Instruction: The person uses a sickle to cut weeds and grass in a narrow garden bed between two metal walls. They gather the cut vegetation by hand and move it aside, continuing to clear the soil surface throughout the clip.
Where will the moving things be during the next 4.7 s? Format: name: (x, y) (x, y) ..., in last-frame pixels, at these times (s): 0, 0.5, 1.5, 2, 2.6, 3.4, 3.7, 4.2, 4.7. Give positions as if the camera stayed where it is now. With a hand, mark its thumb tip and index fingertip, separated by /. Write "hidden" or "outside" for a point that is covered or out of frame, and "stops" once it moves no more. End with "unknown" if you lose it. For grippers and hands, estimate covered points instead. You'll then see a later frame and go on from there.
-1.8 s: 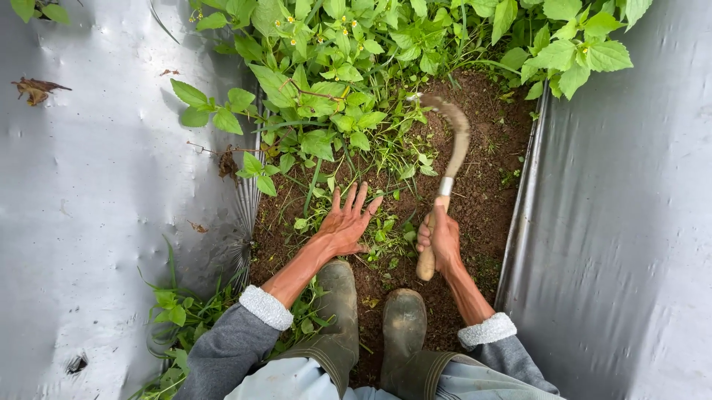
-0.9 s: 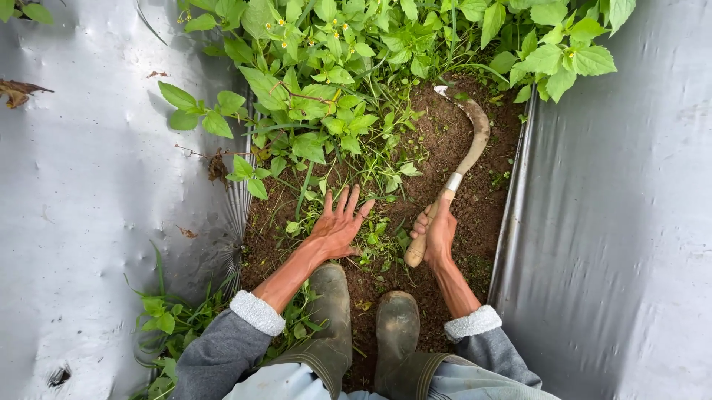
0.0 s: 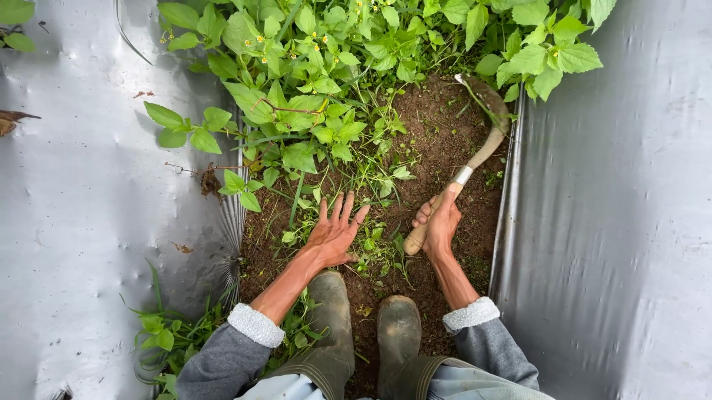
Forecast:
sickle with wooden handle: (466, 171) (443, 167) (436, 168) (426, 189) (420, 165) (409, 164) (403, 167) (413, 152) (401, 165)
right hand: (444, 189)/(426, 203) (436, 187)/(421, 206) (430, 191)/(415, 212) (422, 209)/(410, 229) (417, 187)/(404, 206) (406, 183)/(395, 205) (402, 186)/(392, 207) (411, 177)/(400, 199) (404, 186)/(394, 207)

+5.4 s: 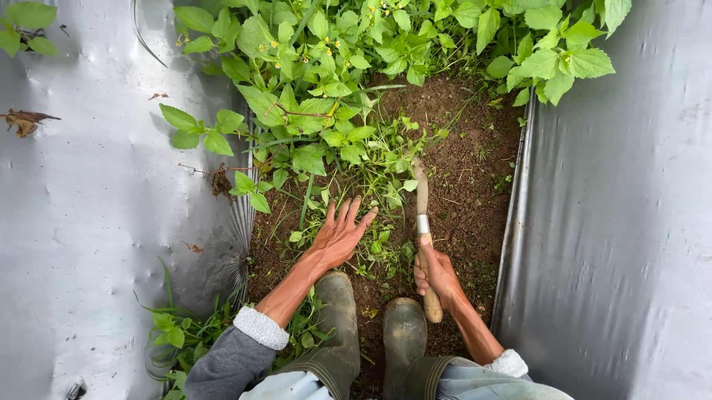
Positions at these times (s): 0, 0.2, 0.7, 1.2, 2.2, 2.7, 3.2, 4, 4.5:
sickle with wooden handle: (423, 220) (431, 221) (462, 195) (426, 215) (428, 216) (479, 181) (471, 198) (452, 217) (415, 228)
bunch of small weed and grass cuttings: (387, 167) (393, 169) (402, 166) (394, 169) (395, 169) (395, 169) (395, 169) (371, 217) (313, 253)
left hand: (346, 252)/(373, 212) (345, 236)/(372, 218) (361, 220)/(385, 212) (352, 221)/(380, 209) (350, 227)/(380, 214) (350, 228)/(379, 214) (360, 221)/(389, 203) (349, 230)/(367, 198) (305, 279)/(310, 247)
right hand: (423, 237)/(416, 261) (431, 243)/(421, 267) (448, 217)/(430, 230) (424, 233)/(413, 254) (426, 236)/(416, 260) (464, 204)/(446, 217) (456, 219)/(438, 236) (441, 239)/(427, 258) (414, 251)/(410, 275)

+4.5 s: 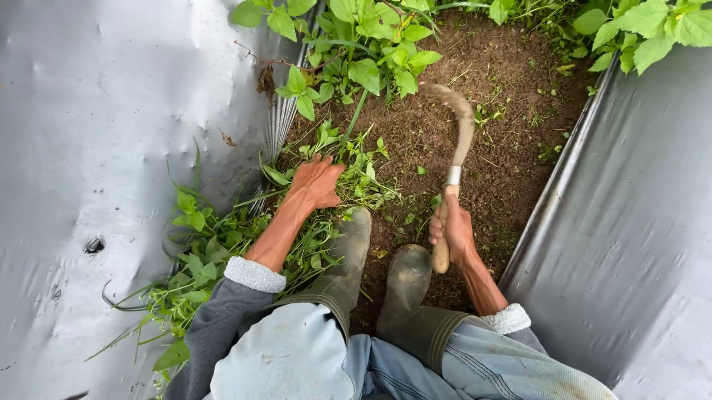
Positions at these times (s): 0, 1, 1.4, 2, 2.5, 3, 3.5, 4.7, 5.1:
sickle with wooden handle: (455, 170) (486, 141) (443, 126) (424, 141) (462, 138) (457, 137) (448, 148) (479, 168) (497, 170)
long forked brown branch: hidden hidden hidden (388, 32) (367, 67) (365, 97) (373, 100) (392, 166) (348, 158)
bunch of small weed and grass cuttings: (345, 173) (281, 193) (274, 176) stops
left hand: (330, 199)/(341, 170) (314, 207)/(316, 172) (344, 170)/(357, 144) (401, 91)/(417, 67) (355, 91)/(355, 92) (310, 192)/(310, 199) (389, 138)/(371, 124) (389, 186)/(383, 169) (345, 166)/(335, 162)
right hand: (448, 193)/(437, 216) (464, 166)/(461, 183) (417, 150)/(419, 157) (402, 169)/(402, 174) (427, 161)/(430, 168) (424, 164)/(425, 168) (422, 175)/(422, 182) (445, 180)/(444, 188) (464, 185)/(460, 195)

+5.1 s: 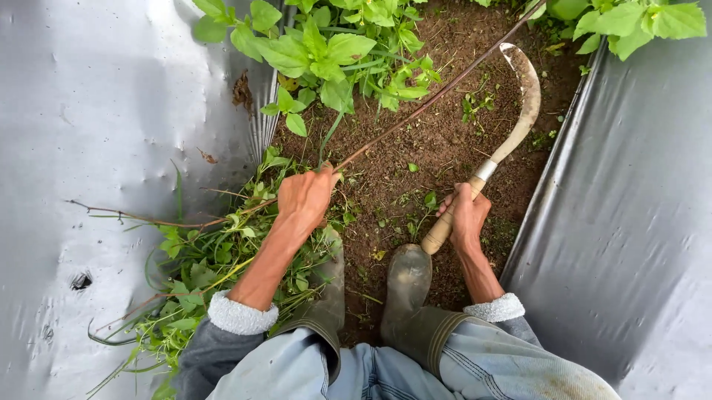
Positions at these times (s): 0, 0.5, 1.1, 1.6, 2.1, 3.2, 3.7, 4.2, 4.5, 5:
long forked brown branch: (334, 170) (331, 182) (309, 195) (288, 192) (272, 211) (258, 204) (228, 229) (168, 276) (178, 275) (194, 259)
left hand: (332, 178)/(322, 173) (314, 187)/(318, 187) (359, 191)/(353, 185) (352, 181)/(341, 177) (348, 169)/(336, 170) (336, 188)/(315, 170) (305, 211)/(307, 178) (268, 230)/(252, 212) (280, 229)/(257, 200) (312, 216)/(305, 184)
right hand: (456, 187)/(453, 197) (410, 166)/(417, 145) (394, 186)/(406, 180) (376, 177)/(390, 178) (374, 160)/(389, 164) (359, 156)/(358, 160) (328, 157)/(327, 163) (272, 201)/(278, 206) (369, 174)/(379, 174) (452, 190)/(481, 180)

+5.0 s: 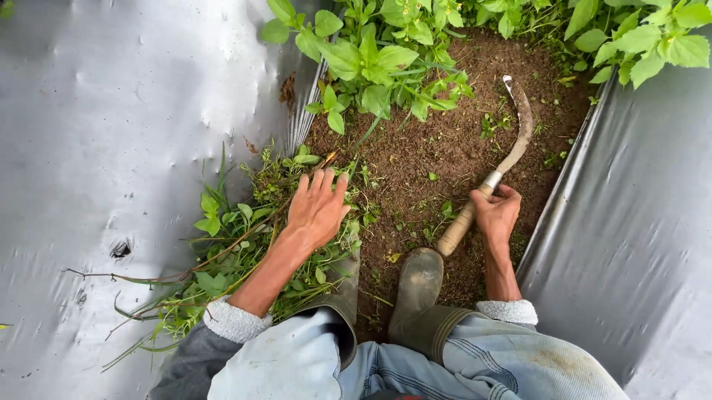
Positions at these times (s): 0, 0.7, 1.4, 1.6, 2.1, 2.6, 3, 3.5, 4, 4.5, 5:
sickle with wooden handle: (496, 176) (471, 156) (436, 71) (428, 104) (465, 147) (416, 114) (447, 172) (498, 119) (466, 147) (504, 144) (462, 168)
bunch of leafy weeds with yellow flowers: (373, 53) (373, 53) (377, 49) (330, 24) (341, 85) (331, 101) (347, 109) (416, 126) (408, 79) (408, 144) (373, 162)
left hand: (348, 204)/(343, 175) (409, 193)/(410, 176) (436, 90)/(459, 60) (378, 45)/(407, 13) (383, 76)/(379, 83) (346, 93)/(347, 69) (352, 112)/(349, 118) (421, 125)/(426, 122) (400, 73)/(397, 81) (405, 140)/(402, 141) (366, 157)/(371, 148)
right hand: (474, 194)/(500, 187) (462, 173)/(461, 165) (428, 102)/(427, 94) (424, 127)/(428, 128) (455, 175)/(460, 178) (416, 143)/(417, 144) (449, 200)/(451, 199) (471, 137)/(472, 139) (466, 174)/(462, 174) (493, 169)/(483, 161) (452, 195)/(445, 205)

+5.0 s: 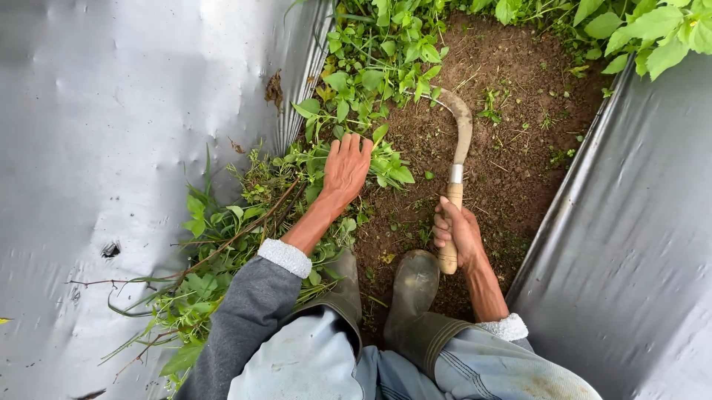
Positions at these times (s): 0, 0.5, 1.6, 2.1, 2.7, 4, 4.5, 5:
sickle with wooden handle: (457, 169) (466, 157) (479, 146) (464, 150) (431, 160) (426, 150) (447, 144) (434, 144)
bunch of leafy weeds with yellow flowers: (362, 163) (361, 156) (360, 170) (356, 171) (357, 171) (350, 165) stops
left hand: (357, 157)/(362, 148) (358, 152)/(363, 145) (351, 188)/(370, 155) (347, 187)/(368, 154) (351, 182)/(370, 153) (338, 175)/(355, 145) stops
right hand: (443, 198)/(436, 209) (438, 193)/(441, 198) (439, 191)/(443, 192) (432, 194)/(437, 194) (424, 208)/(428, 206) (404, 197)/(409, 195) (415, 194)/(420, 193) (410, 194)/(415, 193)

